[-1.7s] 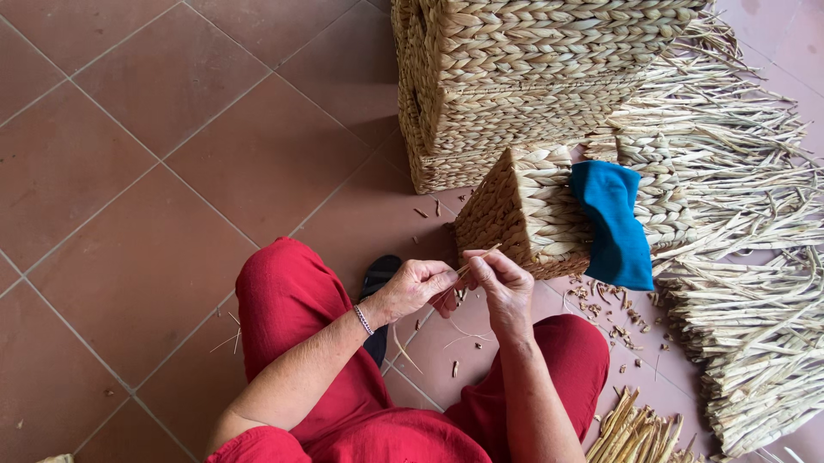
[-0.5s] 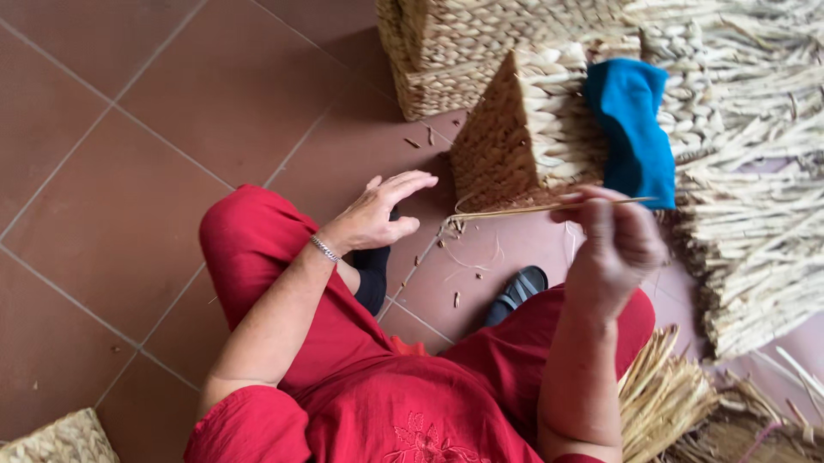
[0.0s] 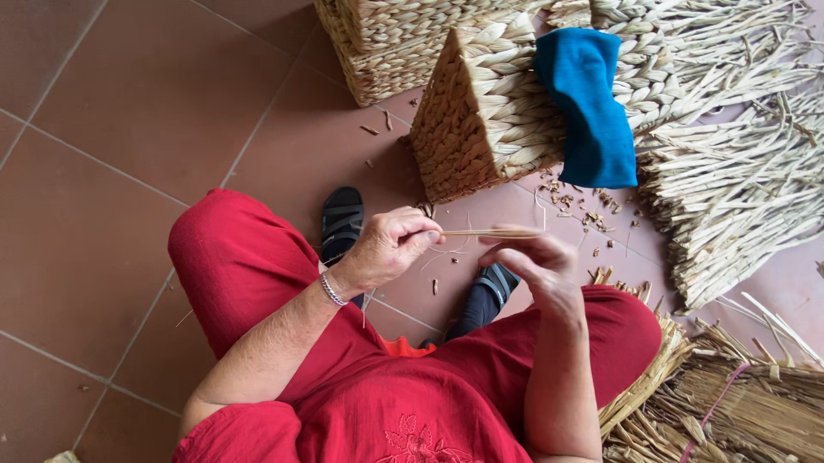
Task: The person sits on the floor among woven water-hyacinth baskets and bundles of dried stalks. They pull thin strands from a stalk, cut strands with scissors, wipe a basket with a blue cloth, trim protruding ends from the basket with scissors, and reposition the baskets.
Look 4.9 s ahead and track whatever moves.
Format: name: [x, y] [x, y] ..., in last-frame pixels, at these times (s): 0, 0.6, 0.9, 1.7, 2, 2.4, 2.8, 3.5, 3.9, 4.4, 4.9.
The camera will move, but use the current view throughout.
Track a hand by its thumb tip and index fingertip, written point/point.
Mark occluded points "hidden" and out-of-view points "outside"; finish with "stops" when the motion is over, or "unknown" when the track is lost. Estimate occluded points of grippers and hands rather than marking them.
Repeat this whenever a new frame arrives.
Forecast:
bunch of thin plant strands: [463, 233] [484, 242] [478, 242] [487, 247] [479, 232] [462, 238] [455, 249] [481, 283] [476, 251] [471, 231] [462, 225]
left hand: [436, 237]/[440, 237] [449, 244]/[456, 244] [449, 242]/[457, 239] [463, 246]/[465, 244] [456, 235]/[463, 216] [436, 242]/[439, 240] [432, 251]/[433, 252] [458, 278]/[468, 272] [464, 260]/[476, 239] [457, 239]/[466, 233] [450, 228]/[449, 227]
right hand: [501, 248]/[497, 234] [461, 248]/[456, 236] [470, 230]/[470, 224] [470, 254]/[476, 229] [469, 252]/[466, 248] [450, 255]/[452, 254] [459, 239]/[469, 245] [515, 226]/[510, 225] [490, 245]/[482, 244] [467, 253]/[462, 243] [464, 249]/[469, 246]

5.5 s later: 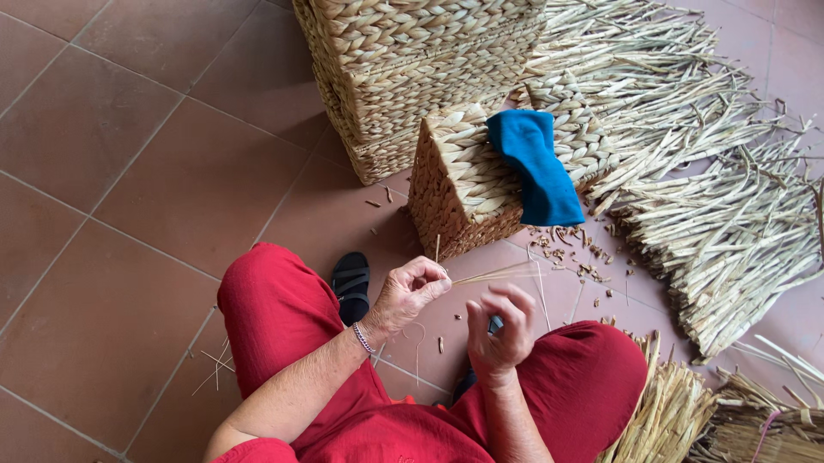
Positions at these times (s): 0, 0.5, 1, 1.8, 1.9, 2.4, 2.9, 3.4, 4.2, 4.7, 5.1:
bunch of thin plant strands: [461, 279] [453, 289] [459, 285] [460, 270] [465, 263] [458, 217] [447, 229] [445, 214] [424, 228] [425, 235] [304, 152]
left hand: [447, 285]/[446, 284] [444, 290]/[445, 285] [439, 281]/[443, 278] [440, 289]/[441, 277] [444, 289]/[445, 272] [434, 233]/[433, 229] [431, 237]/[422, 241] [424, 243]/[425, 231] [417, 231]/[404, 236] [419, 238]/[405, 244] [348, 198]/[346, 187]
right hand: [470, 299]/[484, 295] [450, 300]/[454, 287] [458, 290]/[462, 284] [454, 283]/[457, 274] [459, 279]/[462, 269] [452, 234]/[456, 226] [437, 247]/[445, 241] [433, 232]/[438, 224] [422, 241]/[420, 236] [424, 242]/[425, 230] [443, 241]/[447, 224]

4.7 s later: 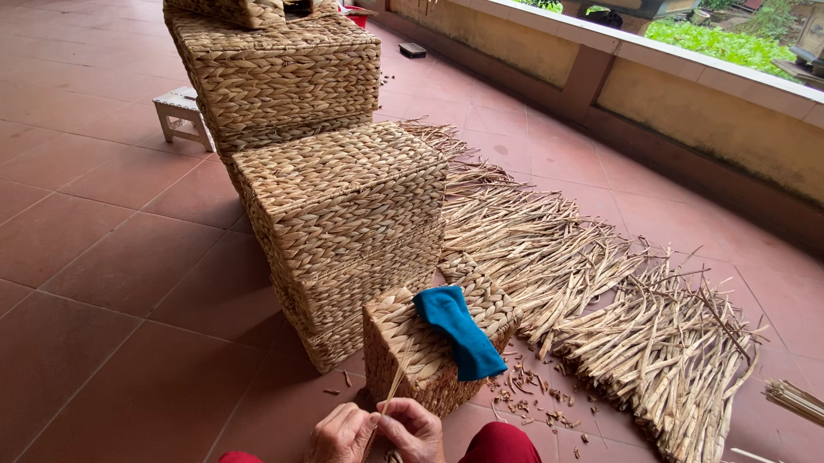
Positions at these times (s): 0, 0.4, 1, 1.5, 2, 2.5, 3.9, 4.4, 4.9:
bunch of thin plant strands: [382, 412] [265, 355] hidden hidden hidden hidden hidden outside outside
blue cloth: [460, 332] [460, 332] [446, 311] [426, 334] [531, 307] [517, 320] [543, 376] [510, 413] [499, 418]
small woven basket with handle slots: [434, 345] [434, 345] [434, 345] [426, 345] [458, 381] [459, 391] [447, 416] [411, 448] [404, 455]
left hand: [376, 416]/[364, 425] [304, 389]/[302, 379] outside [371, 314]/[365, 303] [418, 334]/[412, 351] [421, 344]/[415, 362] [379, 382]/[379, 400] [427, 389]/[432, 360] [418, 401]/[418, 391]
right hand: [383, 419]/[383, 407] [397, 414]/[397, 396] [442, 339]/[457, 300] [449, 362]/[434, 336] [537, 335]/[533, 312] [530, 349]/[524, 324] [551, 400]/[555, 372] [522, 439]/[526, 407] [511, 447]/[513, 414]

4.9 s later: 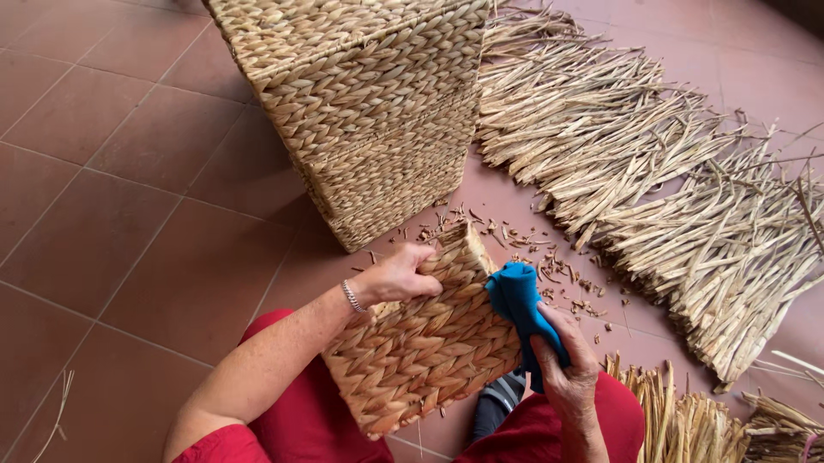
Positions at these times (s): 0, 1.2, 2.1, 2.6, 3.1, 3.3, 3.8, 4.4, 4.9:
blue cloth: [524, 310] [490, 286] [472, 261] [355, 381] [464, 279] [361, 387] [507, 270] [371, 315] [360, 310]
small woven basket with handle slots: [422, 334] [379, 323] [440, 325] [443, 307] [436, 322] [444, 309] [433, 322] [434, 310] [419, 301]
left hand: [438, 289]/[439, 278] [374, 256]/[371, 274] [363, 322]/[353, 338] [357, 314]/[350, 331] [355, 315]/[351, 331] [353, 315]/[351, 328] [352, 314]/[345, 332] [355, 271]/[347, 275] [465, 314]/[467, 310]
right hand: [533, 339]/[540, 308] [496, 298]/[504, 275] [488, 286]/[467, 267] [391, 409]/[362, 387] [475, 312]/[462, 288] [383, 422]/[366, 396] [505, 304]/[497, 275] [388, 367]/[373, 332] [370, 358]/[360, 331]

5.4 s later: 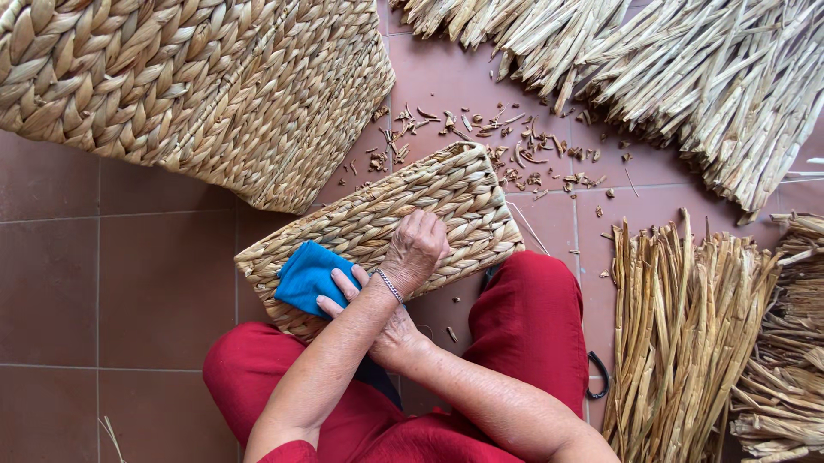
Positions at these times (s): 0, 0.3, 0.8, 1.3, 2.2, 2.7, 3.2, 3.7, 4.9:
blue cloth: [314, 278] [314, 277] [303, 272] [507, 159] [453, 199] [490, 191] [537, 213] [361, 275] [513, 176]
small woven basket with handle slots: [384, 234] [383, 234] [394, 229] [393, 238] [390, 239] [378, 233] [391, 242] [402, 242] [389, 236]
left hand: [441, 237]/[438, 232] [440, 235]/[437, 230] [379, 217]/[380, 211] [297, 235]/[293, 241] [298, 234]/[292, 241] [288, 230]/[282, 235] [290, 234]/[292, 233] [341, 234]/[337, 239] [438, 153]/[423, 168]
right hand: [344, 323]/[321, 300] [345, 323]/[324, 294] [342, 317]/[331, 289] [505, 209]/[502, 165] [467, 243]/[452, 211] [509, 233]/[494, 204] [540, 229]/[556, 201] [394, 302]/[371, 285] [521, 216]/[518, 187]

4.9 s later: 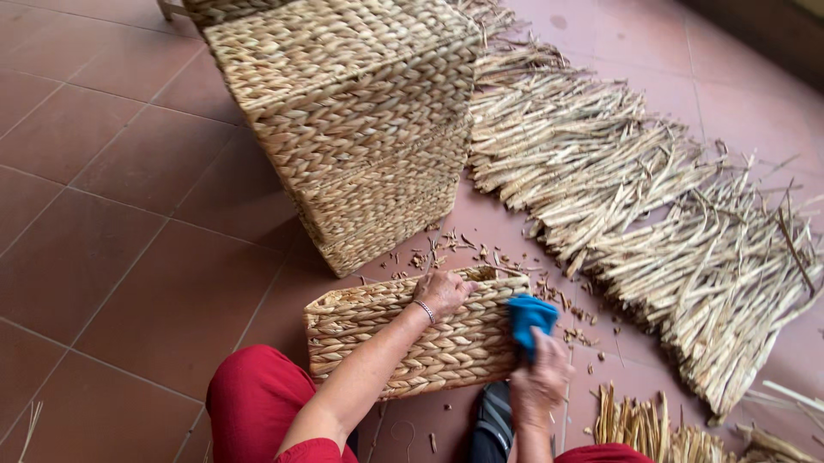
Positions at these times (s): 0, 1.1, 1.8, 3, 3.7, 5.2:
blue cloth: [532, 322] [490, 309] [374, 407] [371, 412] [350, 425] [463, 255]
small woven basket with handle slots: [415, 334] [427, 344] [435, 331] [434, 331] [435, 330] [381, 272]
left hand: [479, 283]/[461, 291] [400, 324]/[399, 324] [397, 336]/[396, 325] [370, 320]/[358, 338] [371, 311]/[367, 319] [410, 347]/[411, 327]
right hand: [530, 358]/[534, 331] [495, 341]/[498, 318] [399, 443]/[377, 413] [398, 434]/[384, 414] [383, 449]/[364, 426] [471, 283]/[479, 260]

